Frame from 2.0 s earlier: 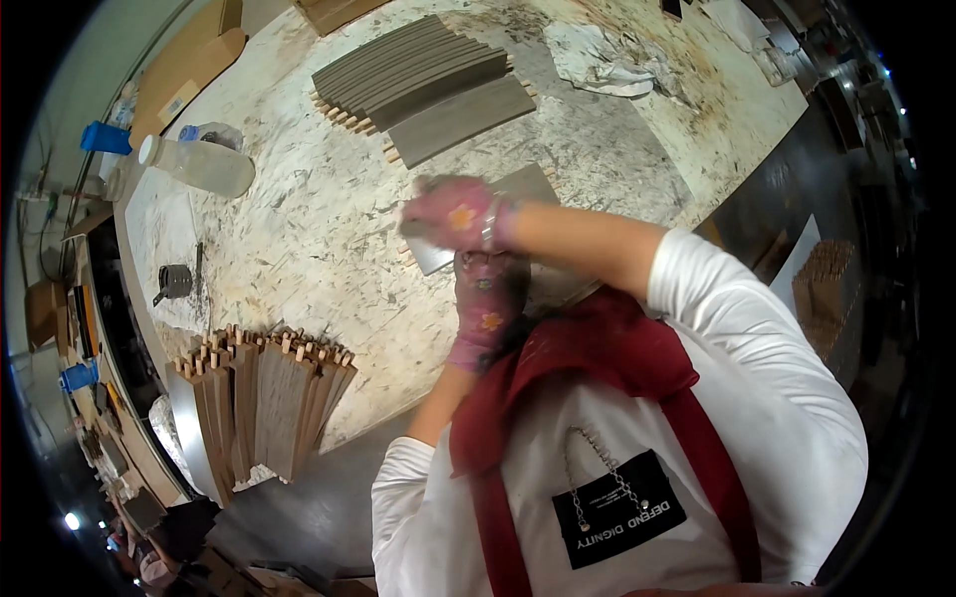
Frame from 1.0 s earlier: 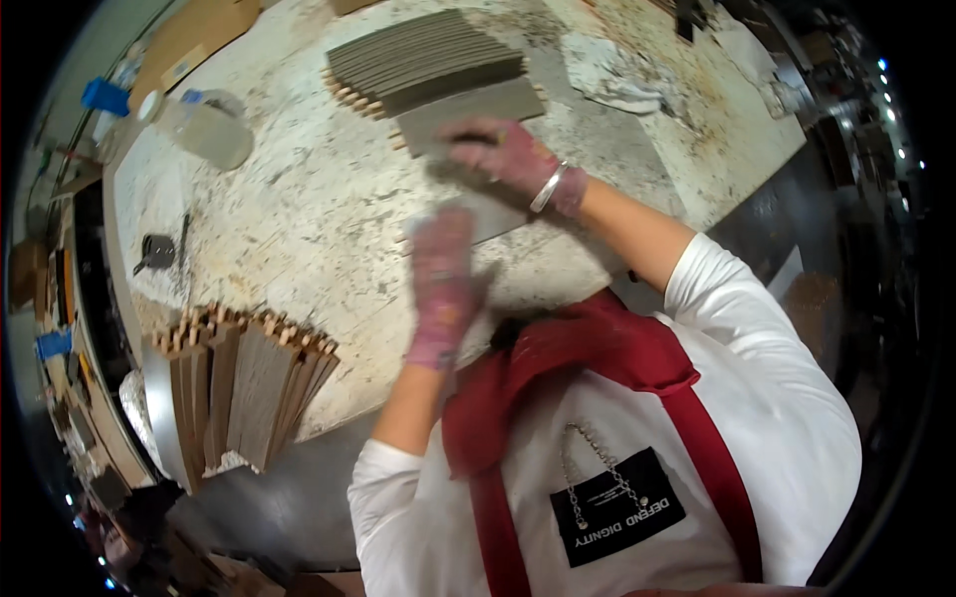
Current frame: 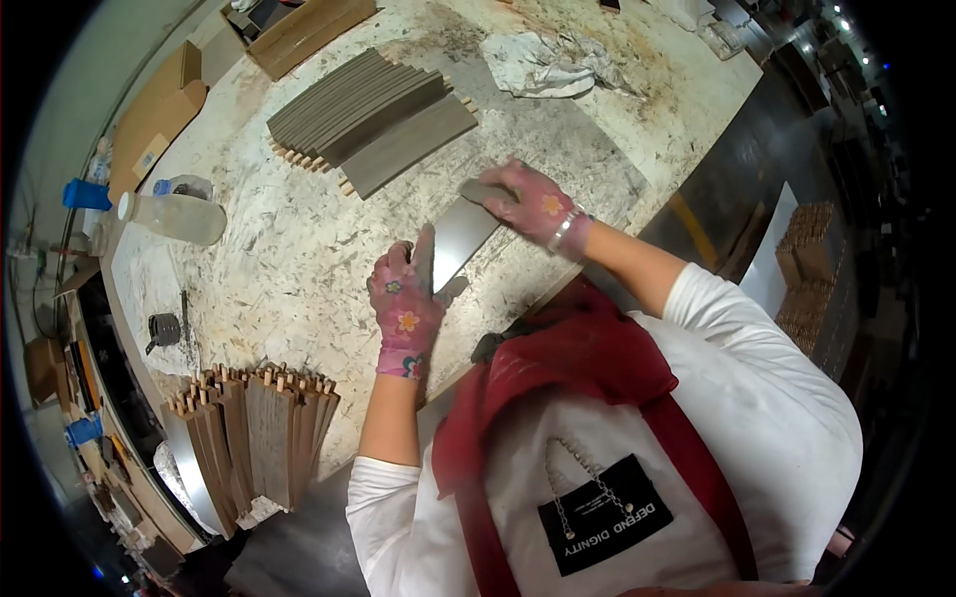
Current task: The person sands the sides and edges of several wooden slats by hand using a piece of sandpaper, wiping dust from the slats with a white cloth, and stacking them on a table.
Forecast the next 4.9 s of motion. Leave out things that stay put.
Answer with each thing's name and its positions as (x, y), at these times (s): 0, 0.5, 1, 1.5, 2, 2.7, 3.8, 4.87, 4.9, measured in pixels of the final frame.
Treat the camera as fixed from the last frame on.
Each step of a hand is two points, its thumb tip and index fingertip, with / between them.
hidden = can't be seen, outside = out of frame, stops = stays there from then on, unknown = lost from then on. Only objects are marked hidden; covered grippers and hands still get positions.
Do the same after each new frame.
gray sandpaper piece: (478, 193) (441, 173) (476, 148) (440, 185) (418, 234) (512, 138) (529, 215) (439, 148) (462, 133)
gray wooden slat with dowels: (460, 236) (454, 237) (418, 213) (405, 256) (264, 424) (267, 440) stops
gray wooden slat with dowels: (408, 145) (408, 145) (408, 145) (408, 145) (408, 145) (421, 133) (469, 193) (451, 208) (453, 206)
left hand: (455, 282)/(427, 227) (452, 285)/(420, 232) (399, 255)/(376, 210) (420, 297)/(366, 257) (292, 460)/(262, 442) (421, 189)/(380, 147) (464, 231)/(438, 182) (454, 258)/(414, 224) (435, 260)/(393, 230)
right hand: (487, 205)/(486, 180) (443, 171)/(438, 162) (497, 140)/(473, 144) (468, 172)/(431, 173) (436, 248)/(413, 214) (526, 139)/(517, 133) (537, 215)/(537, 194) (445, 165)/(439, 150) (466, 141)/(462, 128)

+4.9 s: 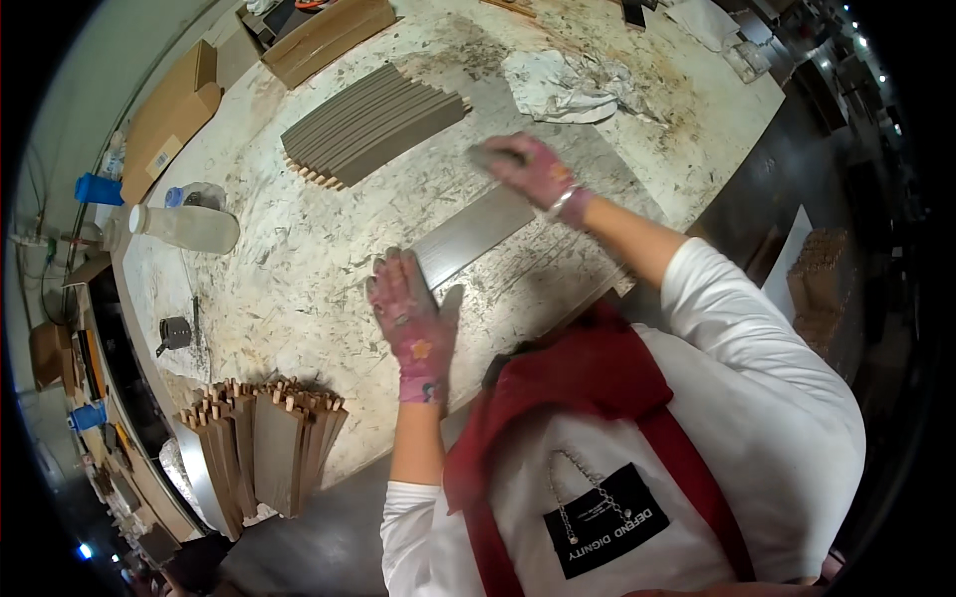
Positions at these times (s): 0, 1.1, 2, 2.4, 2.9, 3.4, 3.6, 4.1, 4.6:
gray sandpaper piece: (481, 157) (539, 156) (399, 308) (517, 144) (406, 328) (412, 208) (464, 137) (474, 183) (533, 171)
gray wooden slat with dowels: (469, 234) (441, 227) (434, 213) (436, 217) (468, 228) (461, 241) (414, 285) (253, 431) (260, 454)
left hand: (448, 286)/(407, 255) (389, 263)/(392, 229) (407, 239)/(410, 206) (416, 241)/(417, 211) (503, 277)/(489, 250) (466, 265)/(436, 224) (427, 326)/(383, 282) (298, 458)/(265, 441) (411, 198)/(390, 152)
right hand: (485, 166)/(482, 151) (551, 166)/(544, 154) (418, 317)/(417, 314) (533, 158)/(519, 139) (426, 324)/(408, 325) (429, 211)/(413, 192) (480, 141)/(469, 123) (492, 187)/(480, 171) (548, 174)/(536, 162)

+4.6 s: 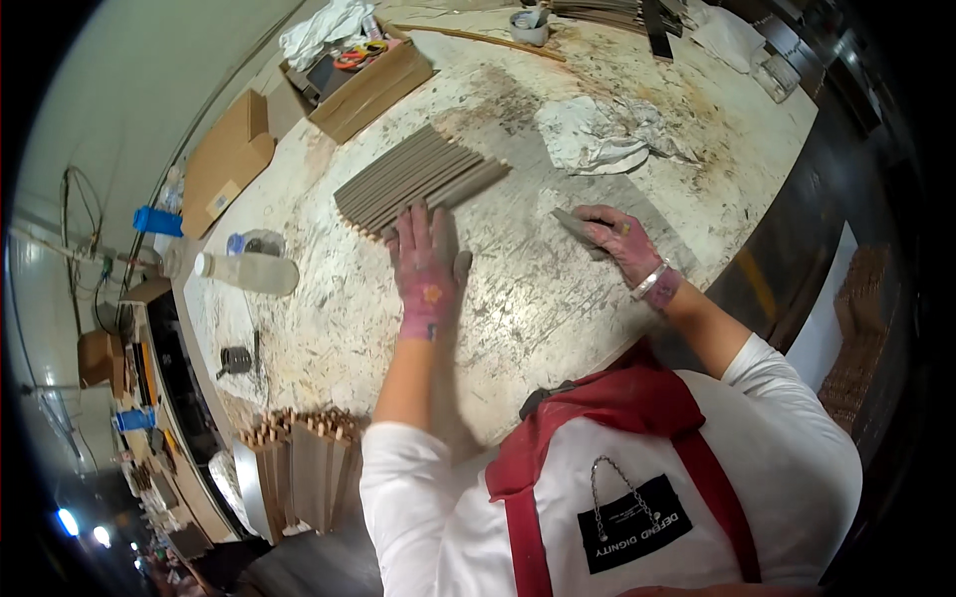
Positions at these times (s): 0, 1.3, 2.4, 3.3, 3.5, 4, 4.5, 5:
gray sandpaper piece: (571, 224) (444, 286) (451, 239) (542, 268) (481, 258) (430, 238) (494, 282) (558, 236)
gray wooden slat with dowels: (456, 190) (464, 311) (501, 276) (476, 253) (449, 292) (476, 276) (468, 276) (486, 274)
left hand: (459, 250)/(437, 209) (540, 314)/(526, 277) (506, 295)/(476, 264) (470, 289)/(461, 249) (520, 305)/(500, 270) (461, 289)/(456, 274) (425, 287)/(429, 266) (496, 305)/(472, 257)
right hand: (584, 226)/(573, 214) (447, 297)/(444, 278) (463, 247)/(453, 224) (555, 275)/(546, 254) (498, 278)/(482, 256) (450, 246)/(432, 239) (507, 282)/(485, 281) (567, 243)/(562, 221)

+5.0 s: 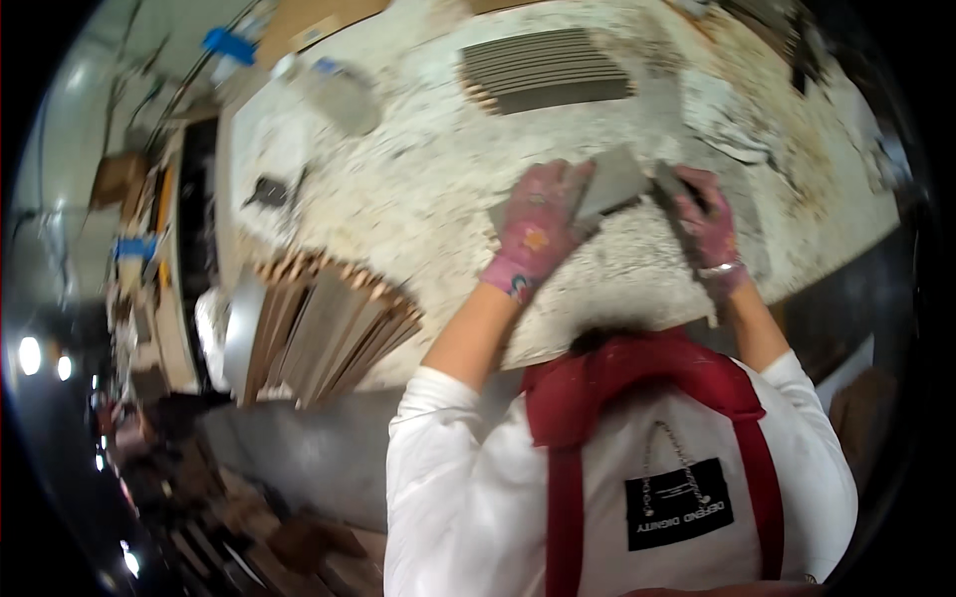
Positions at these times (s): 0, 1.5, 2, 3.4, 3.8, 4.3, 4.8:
gray sandpaper piece: (668, 185) (674, 172) (646, 138) (529, 214) (521, 209) (516, 186) (509, 192)
gray wooden slat with dowels: (597, 185) (321, 322) stops
gray wooden slat with dowels: hidden (583, 124) (610, 171) (606, 167) stops
gray wooden slat with dowels: hidden (597, 146) (623, 188) hidden hidden hidden hidden
left hand: (593, 220)/(588, 164) (563, 160)/(558, 101) (607, 208)/(583, 145) (623, 230)/(615, 198) (631, 225)/(621, 196) (634, 223)/(625, 190) (631, 224)/(630, 191)
right hand: (675, 195)/(676, 174) (685, 182)/(679, 166) (651, 146)/(656, 134) (557, 219)/(535, 211) (551, 219)/(528, 208) (545, 200)/(523, 192) (528, 205)/(512, 196)

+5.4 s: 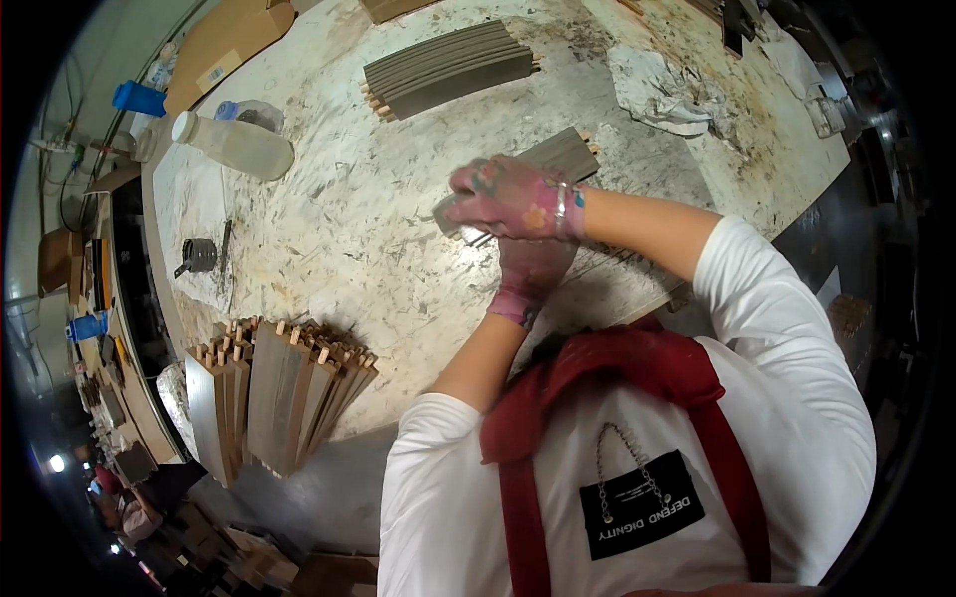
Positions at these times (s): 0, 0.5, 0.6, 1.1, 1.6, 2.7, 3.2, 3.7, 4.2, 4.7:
gray sandpaper piece: (447, 216) (450, 225) (442, 197) (470, 131) (495, 128) (496, 196) (467, 206) (476, 216) (453, 181) hidden
gray wooden slat with dowels: (544, 161) (543, 158) (547, 155) (491, 186) (499, 182) (528, 182) (537, 166) (532, 161) hidden hidden
gray wooden slat with dowels: hidden hidden hidden (496, 221) (496, 221) (516, 227) (576, 178) (576, 176) hidden hidden
left hand: (583, 223)/(567, 184) (574, 219)/(566, 206) (567, 237)/(561, 228) (572, 223)/(563, 198) (425, 234)/(394, 204) (487, 244)/(453, 197) (491, 237)/(446, 192) (500, 247)/(433, 186) (496, 251)/(441, 201) (491, 240)/(427, 182)
right hand: (482, 225)/(457, 222) (472, 223)/(451, 220) (473, 205)/(450, 201) (481, 144)/(471, 119) (506, 142)/(501, 118) (518, 215)/(505, 188) (486, 212)/(468, 200) (499, 227)/(484, 207) (484, 198)/(469, 185) (493, 231)/(464, 222)

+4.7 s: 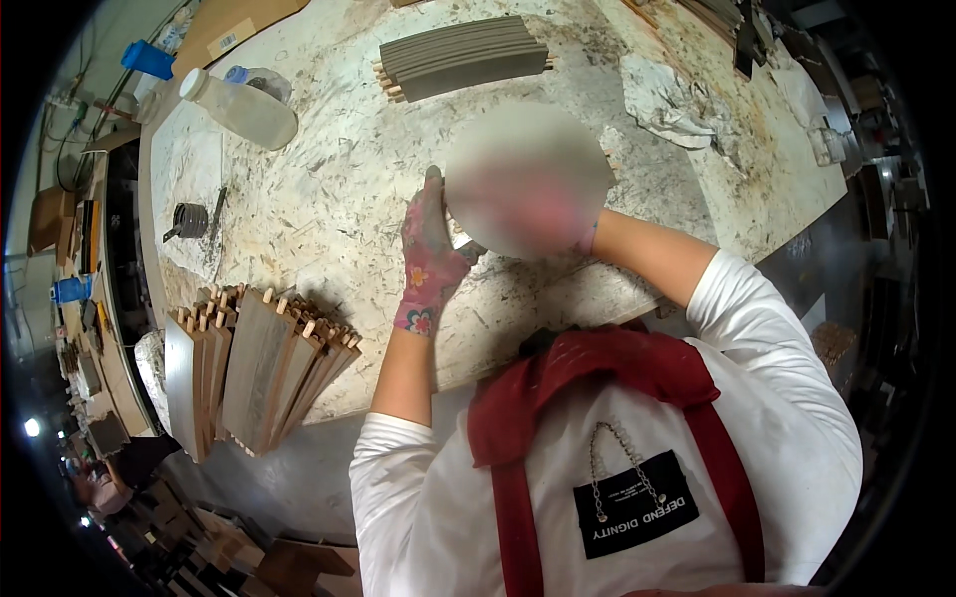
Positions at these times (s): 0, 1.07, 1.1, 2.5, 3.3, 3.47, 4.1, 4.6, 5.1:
gray sandpaper piece: hidden (465, 206) (464, 207) (638, 123) (568, 180) (576, 171) (486, 153) (489, 302) (494, 209)
gray wooden slat with dowels: hidden (537, 156) (537, 153) (509, 175) (518, 270) (505, 249) (492, 264) (455, 226) (443, 246)
gray wooden slat with dowels: hidden (579, 172) (579, 170) (617, 196) stops
left hand: (488, 230)/(431, 166) (485, 221)/(449, 174) (485, 221)/(450, 175) (566, 206)/(570, 149) (497, 294)/(515, 259) (488, 276)/(505, 244) (469, 269)/(481, 250) (463, 256)/(481, 232) (453, 261)/(478, 231)
right hand: (492, 220)/(465, 207) (488, 217)/(472, 204) (487, 221)/(471, 207) (653, 129)/(644, 108) (590, 179)/(570, 165) (604, 172)/(575, 160) (520, 176)/(500, 148) (525, 324)/(498, 288) (511, 239)/(486, 208)

